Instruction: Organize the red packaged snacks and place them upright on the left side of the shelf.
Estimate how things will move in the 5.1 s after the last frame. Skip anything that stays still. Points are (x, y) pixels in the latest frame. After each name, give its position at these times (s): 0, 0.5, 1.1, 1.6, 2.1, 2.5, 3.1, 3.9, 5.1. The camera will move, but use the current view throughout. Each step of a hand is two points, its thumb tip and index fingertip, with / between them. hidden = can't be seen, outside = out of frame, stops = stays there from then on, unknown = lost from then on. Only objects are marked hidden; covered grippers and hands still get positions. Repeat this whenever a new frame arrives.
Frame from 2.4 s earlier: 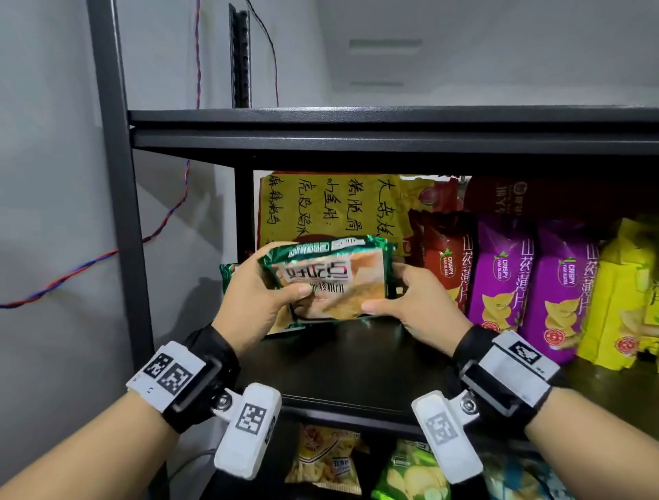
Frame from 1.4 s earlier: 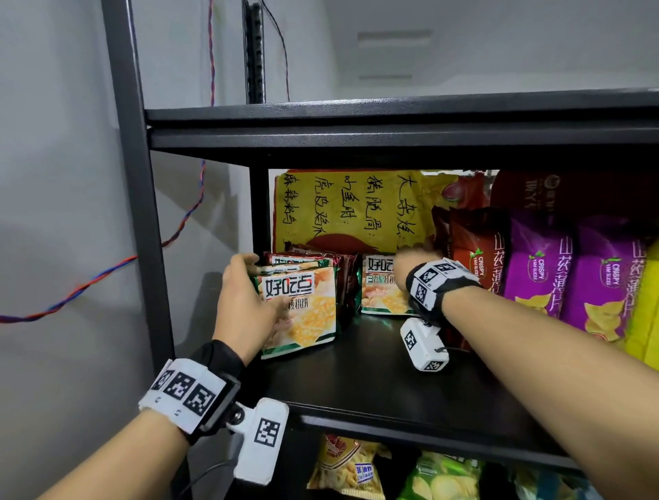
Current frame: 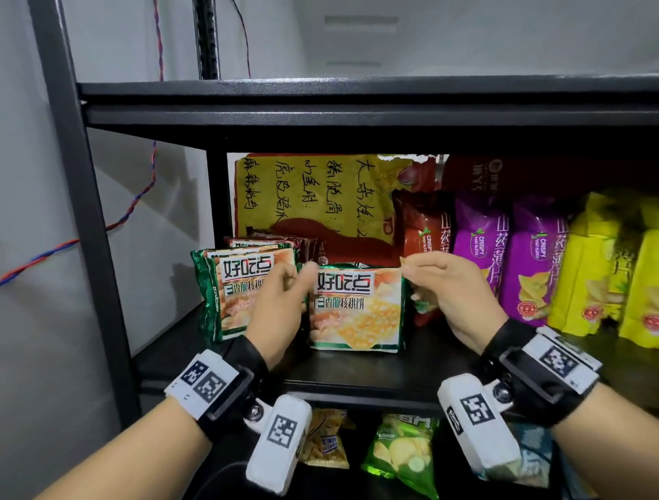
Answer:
green cracker packet: (356, 308) (353, 315) (354, 319) (361, 296) (363, 308) (366, 310) (383, 304) (345, 267) (348, 268)
stack of green cracker packets: (209, 292) (209, 292) (209, 292) (209, 292) (209, 292) (209, 292) (209, 292) (209, 292) (209, 269)
left hand: (320, 262)/(305, 283) (292, 275)/(300, 289) (300, 337)/(299, 330) (292, 277)/(299, 276) (343, 290)/(333, 261) (349, 289)/(335, 255) (328, 301)/(355, 285) (330, 265)/(335, 252) (251, 290)/(201, 255)
right hand: (401, 269)/(402, 264) (404, 279)/(417, 291) (403, 331)/(412, 333) (424, 282)/(408, 273) (421, 278)/(428, 285) (390, 290)/(387, 283) (406, 276)/(376, 287) (374, 304)/(353, 273) (357, 253)/(362, 250)

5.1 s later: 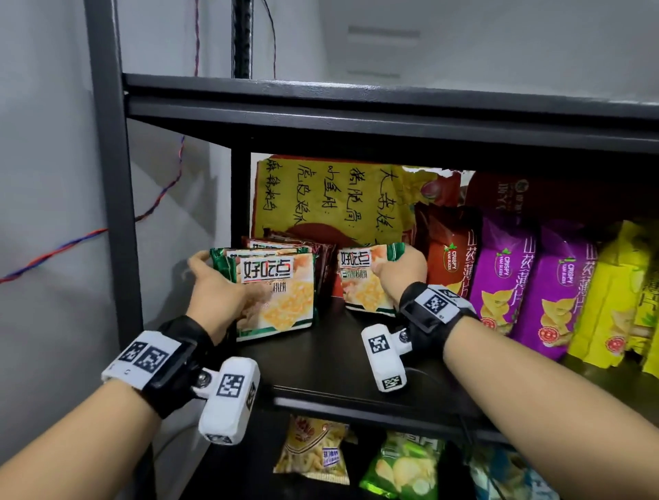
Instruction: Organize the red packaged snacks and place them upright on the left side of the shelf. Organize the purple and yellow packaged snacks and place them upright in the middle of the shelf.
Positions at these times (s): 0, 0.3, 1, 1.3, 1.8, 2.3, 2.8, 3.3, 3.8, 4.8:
green cracker packet: (274, 294) (274, 291) (275, 293) (288, 301) (326, 301) (382, 308) (361, 298) (370, 296) (346, 284) (346, 284)
green cracker packet: (369, 278) (364, 277) (355, 274) (370, 259) (370, 259) (380, 252) (374, 253) hidden hidden hidden
stack of green cracker packets: (229, 268) (226, 266) (252, 255) (250, 275) (313, 259) (388, 271) (402, 306) (395, 301) (350, 253) (350, 253)
red yam chip bag: (450, 258) (450, 258) (450, 258) (450, 258) (450, 258) (450, 258) (450, 258) (450, 258) (459, 273) (503, 310)
left hand: (267, 292)/(220, 253) (268, 291)/(221, 253) (216, 246)/(234, 264) (242, 245)/(273, 261) (260, 259)/(260, 263) (364, 253)/(358, 232) (341, 255)/(346, 249) (406, 231)/(395, 205) (475, 253)/(435, 230) (479, 230)/(488, 245)
right hand: (376, 264)/(381, 260) (394, 259)/(395, 262) (357, 246)/(381, 234) (300, 295)/(308, 294) (339, 303)/(337, 275) (392, 308)/(398, 291) (365, 295)/(383, 287) (389, 283)/(399, 273) (515, 277)/(497, 272) (524, 231)/(492, 262)

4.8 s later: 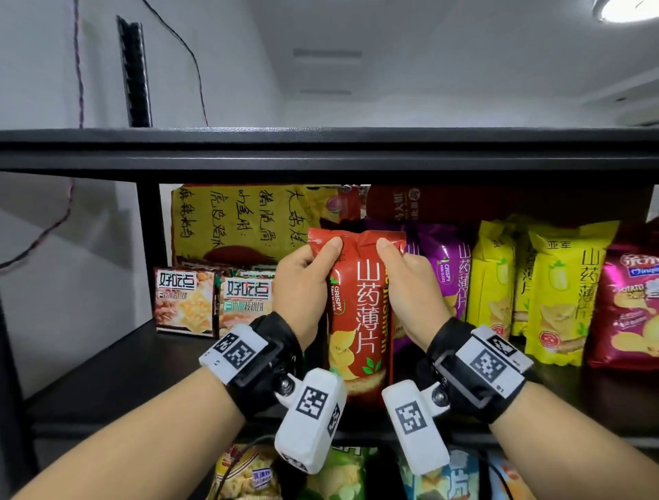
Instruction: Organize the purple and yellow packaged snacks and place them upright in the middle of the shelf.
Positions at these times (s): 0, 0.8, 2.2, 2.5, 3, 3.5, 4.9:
red yam chip bag: (358, 314) (358, 287) (394, 297) (438, 307) (425, 307) (358, 305) (257, 296)
red yam chip bag: hidden (335, 258) (335, 258) (335, 258) (335, 258) hidden (341, 271)
left hand: (337, 243)/(349, 256) (307, 338)/(300, 260) (418, 253)/(373, 179) (422, 328)/(432, 239) (457, 356)/(421, 281) (380, 301)/(350, 277) (262, 302)/(248, 278)
right hand: (377, 240)/(362, 270) (347, 322)/(346, 307) (429, 250)/(373, 271) (403, 302)/(385, 289) (407, 287)/(386, 276) (404, 314)/(384, 284) (326, 288)/(345, 284)

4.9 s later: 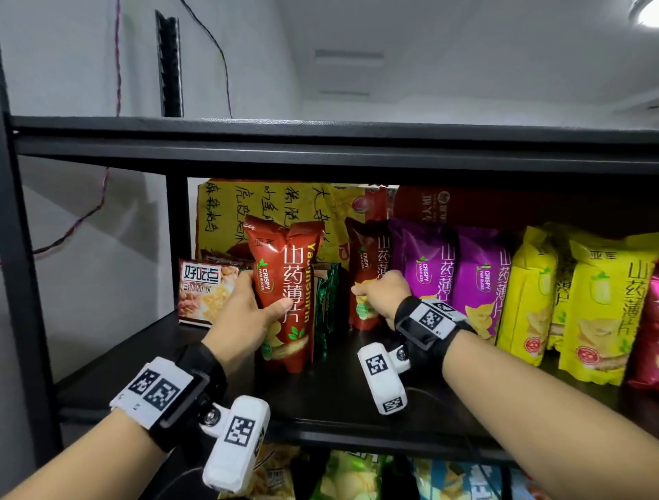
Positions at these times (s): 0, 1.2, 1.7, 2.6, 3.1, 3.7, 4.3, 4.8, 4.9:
red yam chip bag: (285, 294) (286, 294) (286, 226) stops
red yam chip bag: (369, 273) (379, 305) (414, 322) (412, 325) (436, 274) (470, 305) (445, 272) (440, 295) (432, 291)
left hand: (289, 300)/(275, 275) (303, 301)/(247, 252) (424, 263)/(372, 240) (420, 352)/(402, 312) (372, 320)/(391, 259) (490, 280)/(462, 216) (480, 293)/(458, 235) (413, 392)/(477, 339) (429, 374)/(457, 335)
right hand: (351, 290)/(369, 286) (353, 308)/(379, 289) (416, 266)/(411, 261) (414, 309)/(405, 291) (443, 303)/(416, 293) (487, 334)/(442, 269) (438, 289)/(418, 303) (463, 281)/(412, 298) (458, 287)/(423, 278)

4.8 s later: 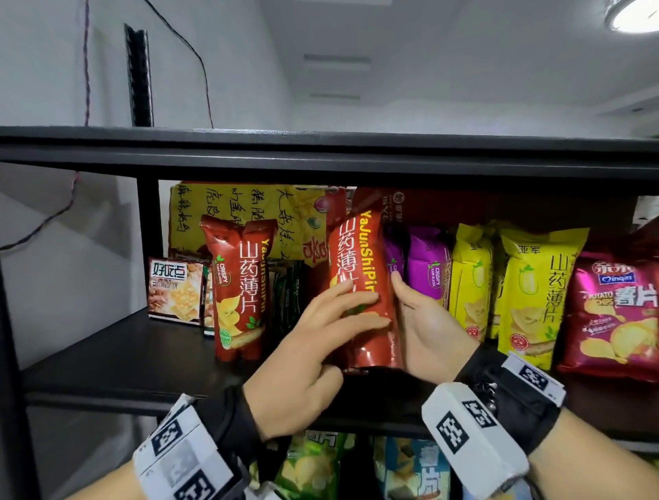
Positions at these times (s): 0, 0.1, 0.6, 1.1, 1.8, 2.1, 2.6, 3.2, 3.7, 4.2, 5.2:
red yam chip bag: (364, 283) (356, 281) (330, 287) (272, 309) (238, 301) (233, 305) (241, 302) stops
purple yam chip bag: (394, 260) (394, 260) (394, 260) (394, 260) (370, 297) (368, 296) (376, 304) (353, 303) (350, 309) (344, 310) (367, 273)
left hand: (329, 368)/(386, 320) (339, 351)/(368, 317) (350, 327)/(340, 285) (304, 329)/(277, 287) (247, 325)/(221, 288) (254, 336)/(211, 288) (330, 314)/(321, 264) (367, 279)/(350, 245) (340, 235)/(347, 247) (356, 343)/(337, 295) (379, 302)/(351, 208)
right hand: (390, 272)/(348, 288) (389, 278)/(360, 270) (346, 311)/(339, 279) (329, 338)/(301, 306) (355, 309)/(398, 277) (347, 313)/(381, 291) (347, 321)/(377, 299) (381, 254)/(377, 245) (370, 225)/(370, 259) (341, 324)/(343, 307) (386, 272)/(361, 247)

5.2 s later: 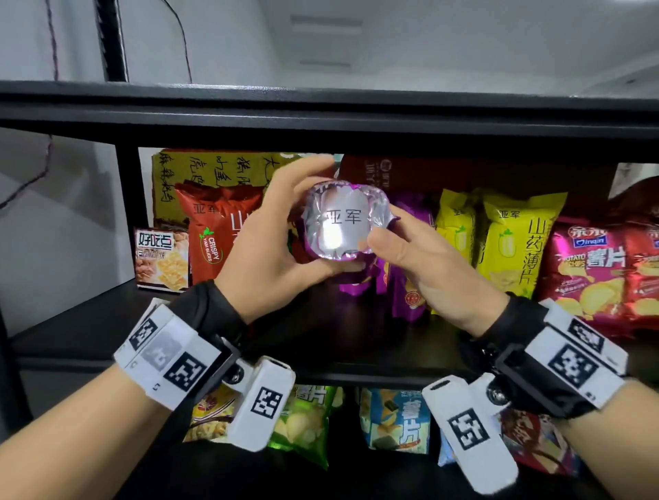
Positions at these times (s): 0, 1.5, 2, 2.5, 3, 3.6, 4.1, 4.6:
purple yam chip bag: (345, 225) (347, 260) (354, 254) (315, 262) (293, 249) (290, 238) (291, 242) (289, 249)
purple yam chip bag: (380, 241) (380, 241) (380, 241) (380, 241) (358, 240) (351, 243) (349, 250) (359, 262)
left hand: (359, 258)/(330, 165) (388, 328)/(370, 302) (338, 302)/(328, 252) (345, 284)/(313, 253) (304, 269)/(288, 255) (297, 268)/(263, 214) (294, 274)/(257, 216) (365, 245)/(304, 208)
right hand: (363, 225)/(342, 206) (370, 236)/(335, 252) (353, 263)/(344, 253) (352, 285)/(332, 269) (353, 253)/(354, 256) (338, 254)/(351, 252) (328, 258)/(347, 255) (348, 255)/(360, 240)

